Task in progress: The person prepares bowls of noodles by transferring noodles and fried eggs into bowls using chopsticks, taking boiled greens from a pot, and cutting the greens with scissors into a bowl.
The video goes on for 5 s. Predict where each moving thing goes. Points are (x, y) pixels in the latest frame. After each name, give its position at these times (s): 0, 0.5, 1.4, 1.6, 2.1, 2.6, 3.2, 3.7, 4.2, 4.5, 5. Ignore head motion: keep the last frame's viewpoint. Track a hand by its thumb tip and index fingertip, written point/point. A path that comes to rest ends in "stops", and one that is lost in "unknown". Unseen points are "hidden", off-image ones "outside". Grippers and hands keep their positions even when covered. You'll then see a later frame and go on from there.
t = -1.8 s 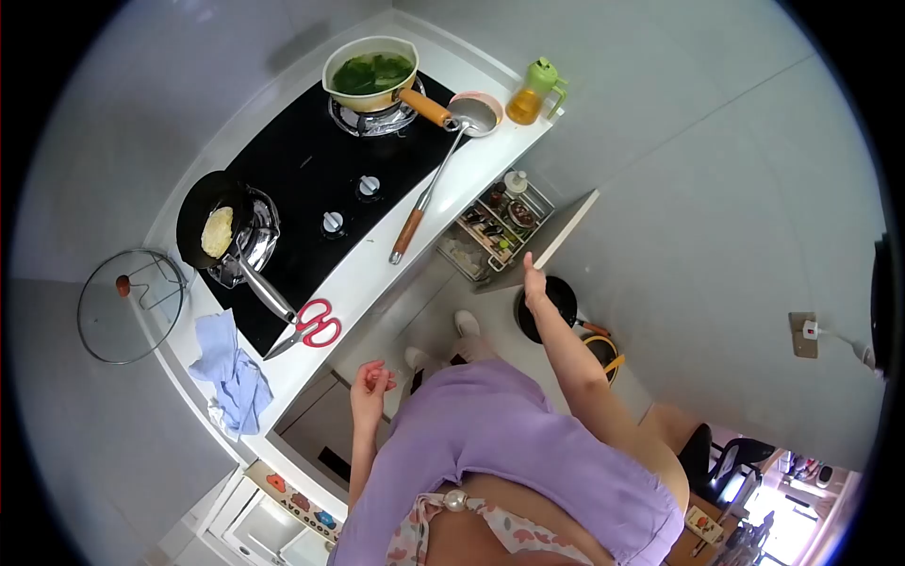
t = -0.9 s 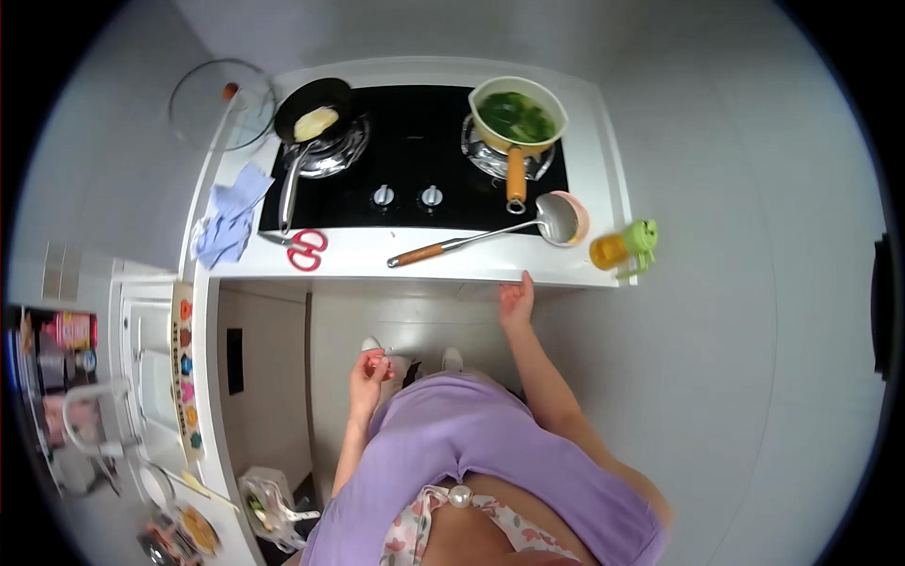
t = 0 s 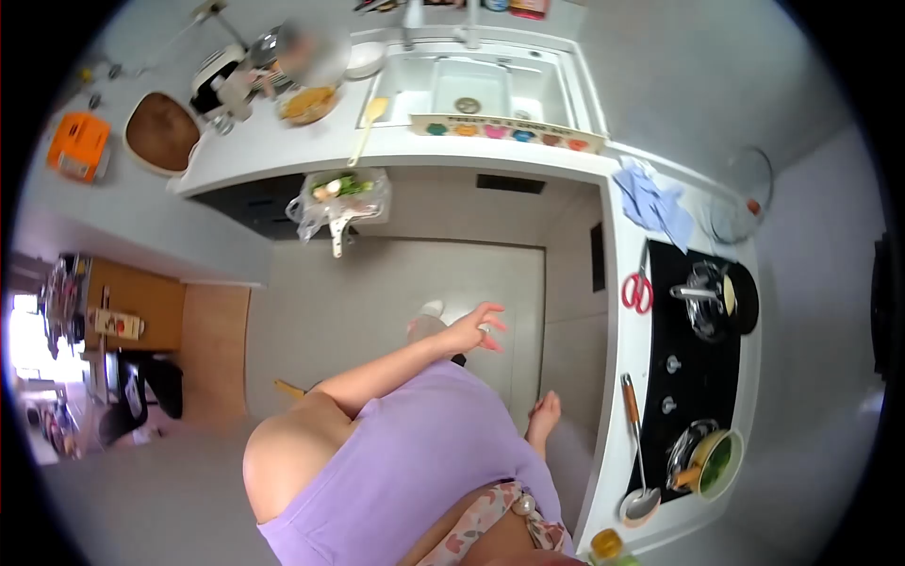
white bowl: (363, 59) (363, 59) (363, 60) (368, 58) (457, 57) (539, 81) (535, 73) (430, 83) (284, 180) (215, 200) (229, 159)
pale green chopsticks: hidden (314, 113) (314, 113) (314, 113) (314, 113) (314, 113) (314, 113) (314, 113) (314, 113) (314, 113) (312, 80)
left hand: (493, 326)/(503, 314) (386, 200)/(414, 198) (315, 184)/(312, 179) (315, 184)/(312, 180) (317, 174)/(318, 169) (326, 170)/(327, 164) (327, 169)/(327, 163) (322, 144)/(327, 142) (263, 197)/(268, 195) (196, 216)/(207, 212) (212, 169)/(224, 170)
right hand: (552, 393)/(543, 400) (408, 203)/(436, 188) (375, 60)/(377, 69) (382, 61)/(384, 67) (476, 60)/(478, 67) (556, 82)/(566, 81) (542, 80)/(536, 63) (448, 68)/(446, 72) (303, 127)/(309, 126) (314, 121)/(316, 92) (303, 64)/(307, 78)

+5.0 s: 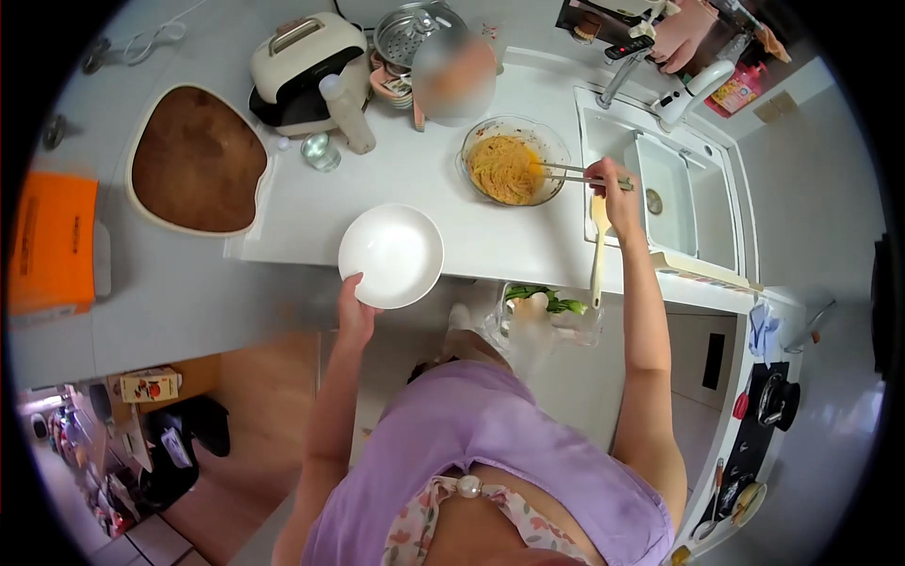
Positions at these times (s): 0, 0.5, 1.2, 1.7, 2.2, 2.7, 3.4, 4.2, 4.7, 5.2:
white bowl: (390, 255) (410, 208) (413, 202) (418, 198) (418, 197) (425, 205) (446, 229) stops
pale green chopsticks: (580, 174) (552, 175) (568, 170) (564, 188) (564, 200) (559, 212) (593, 172) (547, 207) (551, 219) (551, 219)
bunch of sauced noodles: (505, 168) (507, 169) (513, 161) (507, 167) (509, 167) (513, 174) (547, 140) (512, 166) stops
left hand: (358, 273)/(370, 265) (376, 216)/(387, 214) (379, 198)/(388, 204) (380, 186)/(389, 199) (378, 187)/(384, 194) (386, 199)/(394, 204) (410, 223)/(414, 219) (397, 213)/(395, 198) (408, 225)/(412, 219) (455, 348)/(455, 346)
right hand: (600, 161)/(588, 178) (550, 174)/(551, 175) (580, 161)/(575, 166) (573, 184)/(570, 193) (567, 190)/(563, 198) (583, 216)/(568, 215) (625, 190)/(609, 186) (560, 200)/(548, 203) (537, 307)/(539, 301) (645, 474)/(639, 472)

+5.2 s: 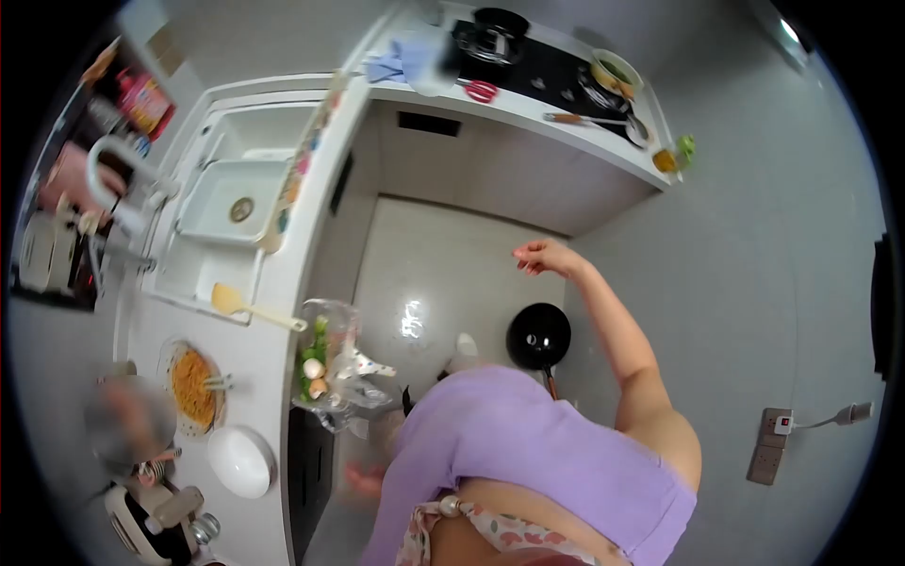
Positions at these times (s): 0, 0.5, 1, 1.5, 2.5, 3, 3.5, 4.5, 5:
metal spatula with wooden handle: (601, 122) (601, 122) (601, 122) (607, 122) (592, 119) (560, 130) (500, 124) (270, 256) (269, 262)
left hand: (334, 474)/(340, 465) (411, 291)/(405, 290) (552, 125)/(548, 107) (583, 123)/(575, 114) (555, 126)/(547, 118) (532, 155)/(517, 149) (518, 176)/(506, 184) (306, 276)/(301, 293) (304, 281)/(301, 301)
right hand: (516, 255)/(515, 258) (594, 161)/(586, 166) (630, 159)/(639, 163) (656, 149)/(649, 152) (643, 136)/(662, 130) (631, 132)/(650, 115) (629, 136)/(648, 116) (627, 141)/(654, 127) (648, 87)/(669, 83)

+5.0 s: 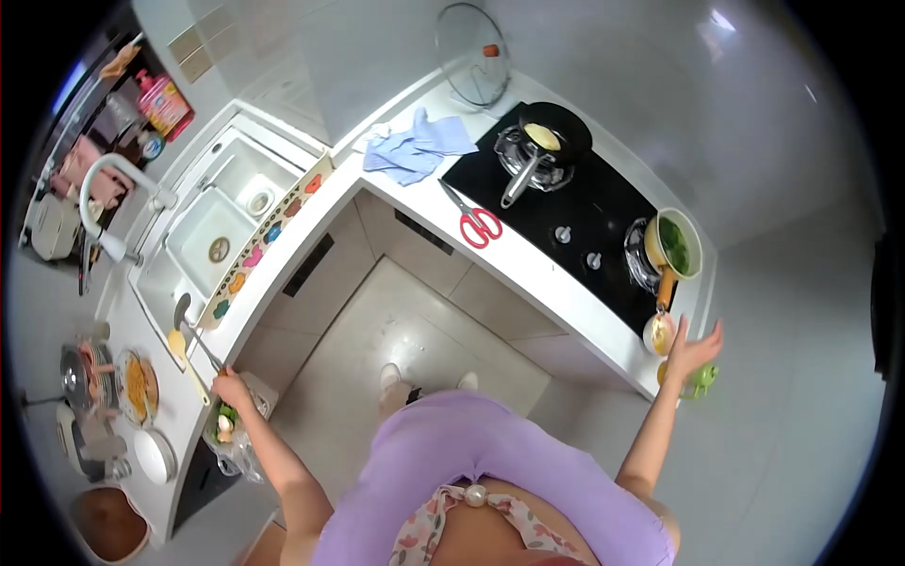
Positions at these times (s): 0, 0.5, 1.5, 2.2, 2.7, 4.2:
left hand: (230, 365)/(224, 377) (229, 361)/(223, 383) (223, 377)/(211, 394) (239, 374)/(217, 380) (373, 312)/(350, 300) (514, 365)/(503, 348)
right hand: (687, 317)/(720, 320) (767, 234)/(800, 236) unknown

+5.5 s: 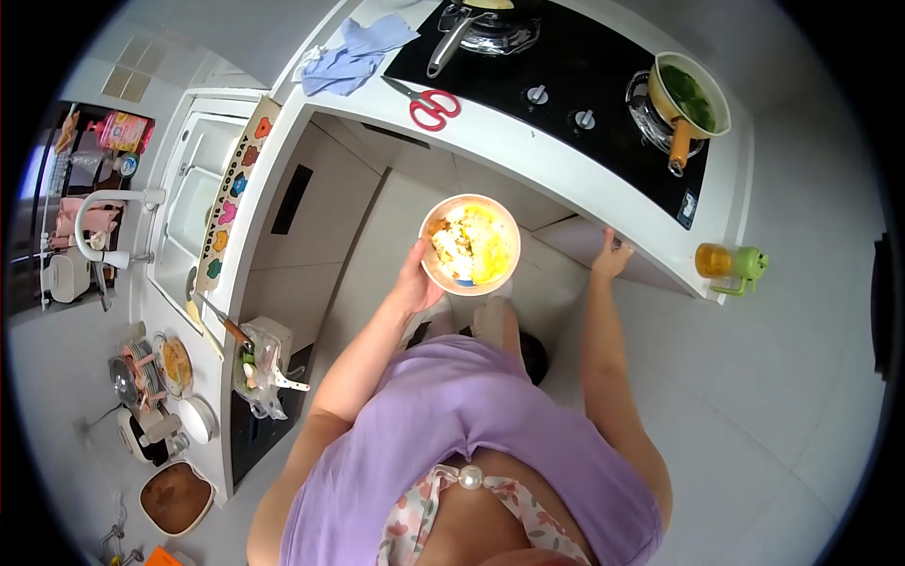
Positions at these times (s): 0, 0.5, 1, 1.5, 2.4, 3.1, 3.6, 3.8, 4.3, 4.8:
pull-out spice drawer: (615, 252) (600, 297) (576, 325) (576, 325) (576, 325) (576, 325) (554, 229) (557, 211) (566, 166) hidden
small pink bowl with fried egg: (470, 245) (425, 264) (420, 271) (415, 272) (428, 269) (410, 274) (388, 293) (370, 314) (387, 302) (336, 371)
oil bottle with green lid: (730, 263) (730, 263) (730, 263) (724, 252) (623, 312) (624, 294) hidden hidden hidden hidden
left hand: (415, 238)/(457, 224) (371, 247)/(411, 233) (374, 250)/(412, 235) (366, 260)/(397, 240) (377, 264)/(410, 241) (365, 300)/(387, 268) (368, 336)/(358, 304) (359, 359)/(349, 319) (382, 351)/(364, 313) (339, 410)/(321, 375)
right hand: (609, 227)/(618, 237) (593, 277)/(594, 286) (681, 318)/(690, 325) (733, 242)/(756, 248) (620, 313)/(639, 308) (577, 312)/(571, 314) (583, 213)/(580, 211) (586, 180)/(589, 188) (570, 168)/(571, 157) (497, 178)/(503, 179)

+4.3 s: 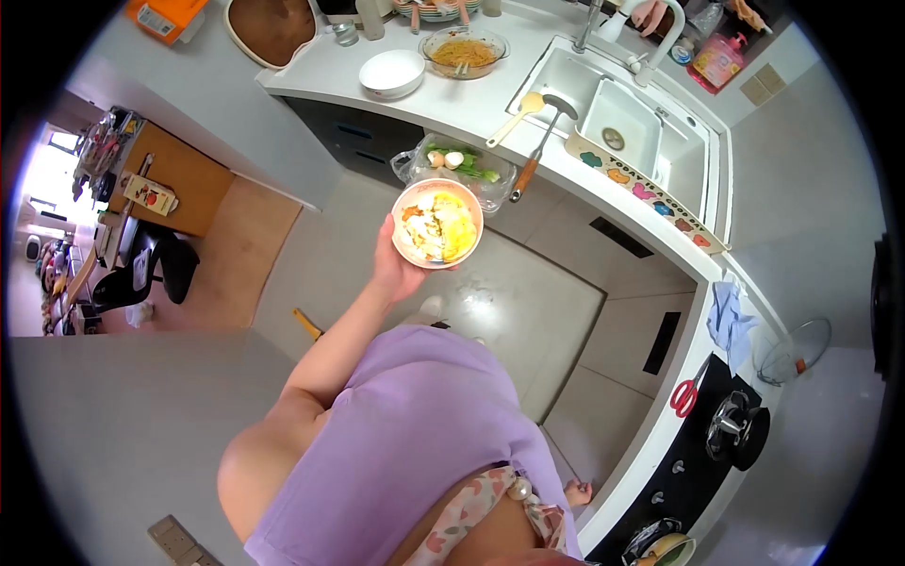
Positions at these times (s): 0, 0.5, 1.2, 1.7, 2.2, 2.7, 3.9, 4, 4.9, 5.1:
white bowl: (392, 74) (392, 74) (392, 74) (392, 74) (392, 74) (392, 74) (395, 79) (397, 80) (416, 85) (419, 86)
pale green chopsticks: (462, 68) (462, 68) (462, 68) (464, 49) (465, 59) (492, 97) (500, 86) (505, 74) (516, 34) (518, 18)
bunch of sauced noodles: (464, 54) (464, 54) (464, 54) (464, 54) (454, 58) (475, 84) (482, 76) (488, 67) (502, 29) (502, 14)
small pink bowl with fried egg: (437, 224) (374, 166) (328, 81) (355, 75) stops
left hand: (385, 212)/(431, 204) (334, 166)/(375, 157) (314, 77)/(329, 84) (344, 70)/(353, 80) (348, 66)/(355, 78) (334, 82)/(337, 83) (376, 95)/(389, 93) (379, 96)/(392, 94) (398, 99)/(410, 99) (400, 100)/(411, 101)
right hand: (576, 478)/(589, 480) (574, 390)/(572, 397) (441, 96)/(463, 63) (464, 36)/(470, 46) (460, 55)/(464, 58) (507, 97)/(497, 97) (515, 89)/(502, 87) (518, 76)/(504, 75) (524, 31)/(507, 30) (525, 13)/(506, 13)

